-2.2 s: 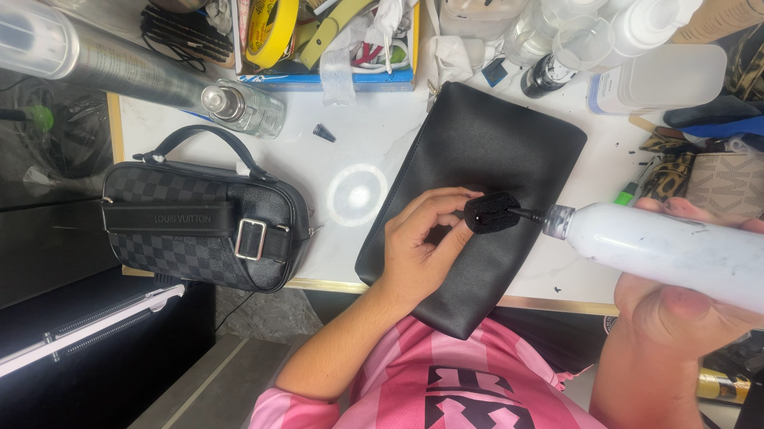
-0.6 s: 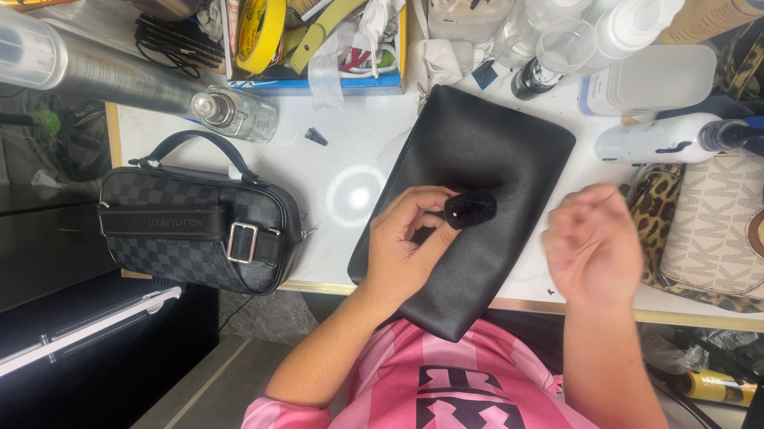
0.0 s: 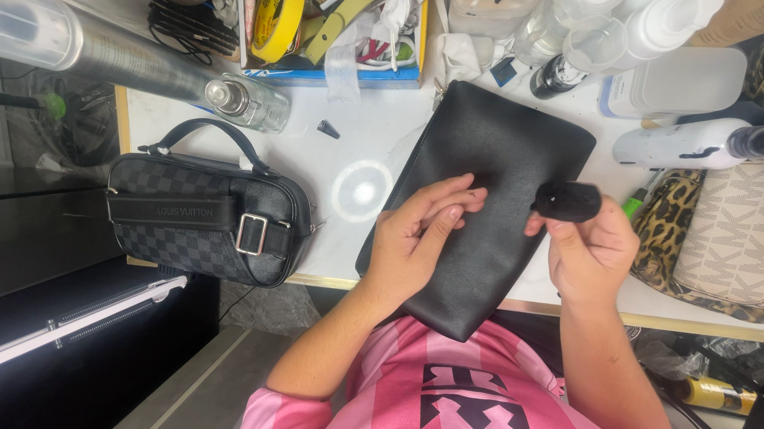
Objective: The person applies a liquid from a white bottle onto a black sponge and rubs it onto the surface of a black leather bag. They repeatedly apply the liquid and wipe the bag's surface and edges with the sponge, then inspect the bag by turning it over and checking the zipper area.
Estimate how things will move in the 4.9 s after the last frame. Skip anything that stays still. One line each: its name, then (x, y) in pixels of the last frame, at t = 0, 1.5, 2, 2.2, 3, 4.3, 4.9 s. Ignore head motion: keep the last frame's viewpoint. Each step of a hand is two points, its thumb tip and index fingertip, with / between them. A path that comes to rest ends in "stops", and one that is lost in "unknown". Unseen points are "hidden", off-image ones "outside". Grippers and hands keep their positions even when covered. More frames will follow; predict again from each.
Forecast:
black leather pouch: (480, 205) (439, 225) (422, 223) (418, 225) (424, 222) stops
black sponge applicator: (567, 201) (521, 181) (493, 173) (450, 150) (472, 146) (412, 175) (459, 198)
left hand: (460, 213)/(467, 178) (371, 95)/(405, 111) (360, 105)/(401, 100) (363, 106)/(402, 109) stops
right hand: (557, 219)/(562, 204) (519, 194)/(527, 183) (492, 185)/(504, 174) (464, 162)/(472, 144) (491, 156)/(493, 140) (438, 193)/(435, 173) (469, 202)/(469, 182)

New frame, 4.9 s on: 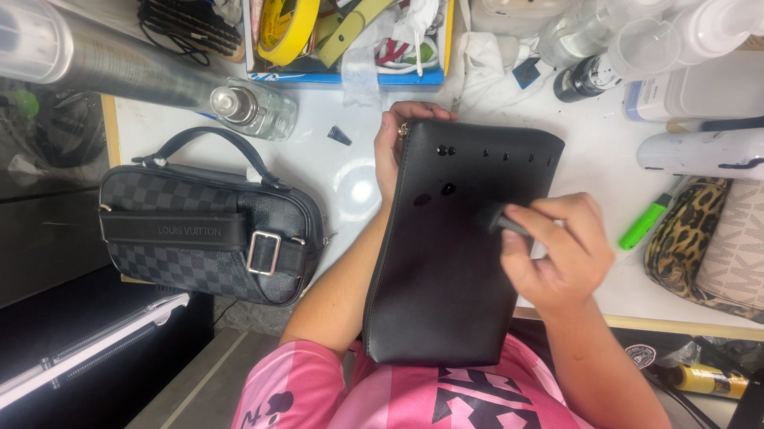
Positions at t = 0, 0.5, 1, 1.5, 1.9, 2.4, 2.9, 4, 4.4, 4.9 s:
black leather pouch: (454, 238) (457, 241) (452, 239) (456, 239) (458, 240) (459, 237) (463, 242) (479, 269) stops
black sponge applicator: (497, 219) (518, 205) (559, 213) (433, 243) (472, 241) (520, 235) (564, 233) (545, 238) (527, 231) (538, 210)
white bottle with black nozzle: (704, 154) (704, 154) (704, 154) (704, 154) (704, 154) (704, 154) (704, 154) (704, 154) (707, 150) (746, 195)
left hand: (386, 113)/(426, 118) (387, 112)/(427, 120) (383, 111)/(422, 119) (385, 112)/(426, 119) (387, 113)/(426, 121) (394, 111)/(433, 118) (421, 131)/(418, 114) (527, 256)/(522, 232) (507, 248)/(501, 220) (504, 230)/(502, 205)
right hand: (506, 222)/(510, 204) (541, 225)/(547, 208) (555, 220)/(566, 205) (448, 250)/(447, 230) (483, 253)/(489, 242) (529, 247)/(537, 237) (562, 252)/(578, 234) (753, 168)/(640, 135) (721, 162)/(675, 133) outside/(760, 166)

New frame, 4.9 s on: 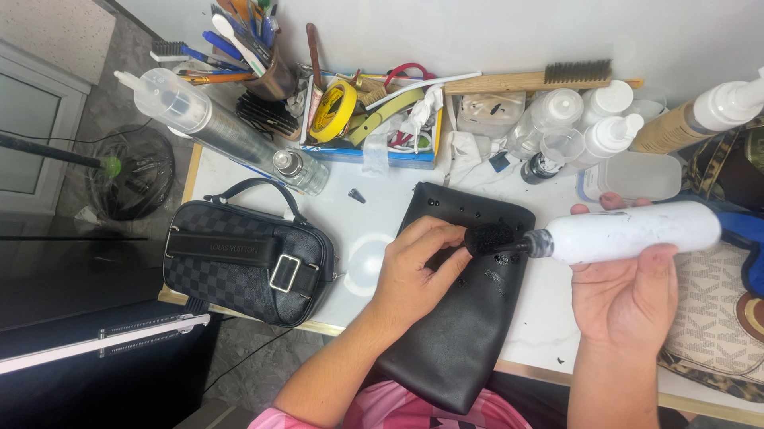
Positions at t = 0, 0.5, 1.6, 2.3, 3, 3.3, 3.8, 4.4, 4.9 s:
black leather pouch: (454, 292) (454, 292) (454, 292) (454, 292) (454, 292) (454, 292) (454, 292) (445, 293) (456, 277)
black sponge applicator: (487, 240) (483, 241) (477, 239) (465, 237) (452, 238) (454, 238) (494, 263) (557, 261) (565, 248)
white bottle with black nozzle: (627, 234) (635, 255) (637, 269) (649, 235) (634, 224) stops
left hand: (465, 254)/(462, 235) (462, 252)/(456, 240) (458, 250)/(450, 242) (452, 247)/(448, 235) (441, 248)/(440, 230) (447, 252)/(446, 234) (471, 280)/(472, 259) (396, 265)/(377, 243) (388, 222)/(410, 218)
right hand: (670, 251)/(639, 218) (653, 283)/(672, 238) (638, 296)/(695, 252) (683, 256)/(662, 219) (647, 225)/(598, 209) (644, 230)/(580, 216) (491, 282)/(489, 257) (548, 273)/(555, 262) (554, 258)/(564, 249)

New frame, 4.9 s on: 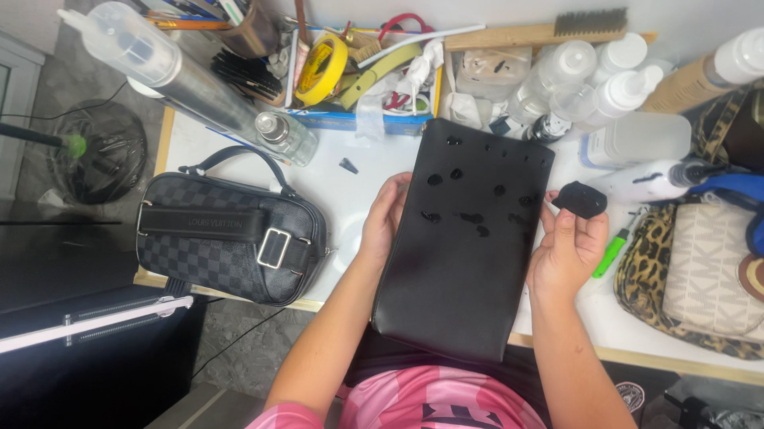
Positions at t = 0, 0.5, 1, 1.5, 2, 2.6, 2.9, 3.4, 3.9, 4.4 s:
black leather pouch: (463, 238) (472, 231) (473, 234) (473, 234) (476, 236) (478, 235) (477, 232) stops
black sponge applicator: (580, 200) (437, 261) (427, 258) (473, 265) (491, 277) (466, 266) (490, 273) (528, 288) (494, 293) (445, 296)
left hand: (392, 182)/(415, 178) (385, 170)/(408, 164) (390, 175)/(409, 168) stops
right hand: (568, 212)/(578, 201) (450, 271)/(453, 257) (442, 269)/(440, 254) (476, 278)/(475, 263) (496, 289)/(500, 274) (477, 282)/(479, 266) (501, 289)/(504, 275) (538, 304)/(545, 288) (499, 306)/(508, 291) (453, 311)/(459, 297)

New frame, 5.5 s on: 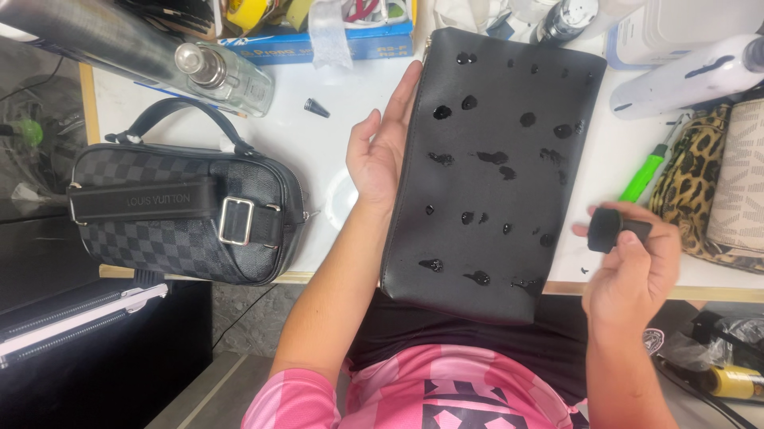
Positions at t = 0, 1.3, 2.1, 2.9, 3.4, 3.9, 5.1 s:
black leather pouch: (489, 176) (448, 186) (437, 188) (439, 188) (438, 188) (440, 188) (445, 188)
black sponge applicator: (612, 230) (463, 54) (397, 96) (378, 139) (445, 50) (434, 24) (549, 81)
left hand: (376, 113)/(421, 66) (396, 41)/(457, 29) (389, 38)/(446, 27) (391, 40)/(446, 28) (394, 44)/(446, 17) (397, 45)/(439, 20) (399, 40)/(433, 3)
right hand: (624, 234)/(619, 233) (468, 71)/(491, 61) (412, 115)/(417, 92) (385, 157)/(388, 136) (459, 69)/(452, 44) (438, 41)/(441, 24) (539, 79)/(560, 78)

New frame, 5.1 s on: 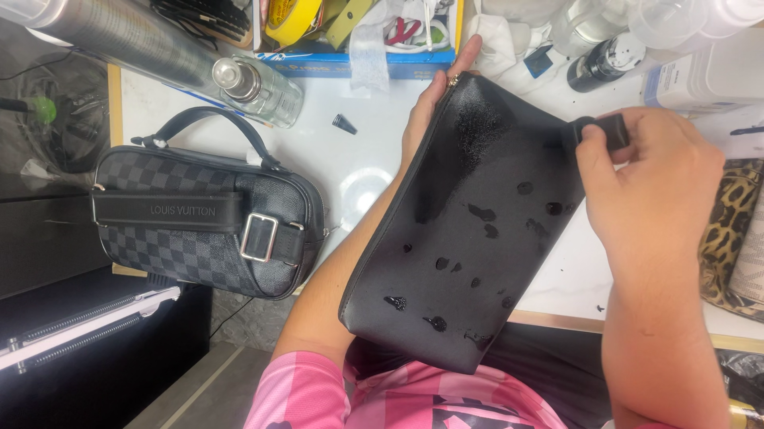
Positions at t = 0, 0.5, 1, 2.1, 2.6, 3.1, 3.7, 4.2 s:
black leather pouch: (472, 220) (472, 227) (473, 223) (474, 222) (482, 211) (489, 209) stops
black sponge applicator: (596, 135) (557, 109) (618, 132) (402, 272) (387, 311) (372, 333) (402, 344) (412, 368)
left hand: (441, 71)/(479, 37) (447, 74)/(477, 39) (448, 72)/(478, 35) (441, 81)/(470, 49) (446, 77)/(480, 46) (444, 75)/(483, 65) (448, 73)/(492, 94) (444, 74)/(490, 90)
right hand: (585, 132)/(607, 133) (554, 108)/(571, 106) (618, 124)/(629, 131) (416, 276)/(415, 258) (396, 308)/(393, 292) (385, 331)/(376, 318) (412, 343)/(395, 335) (428, 371)/(412, 355)

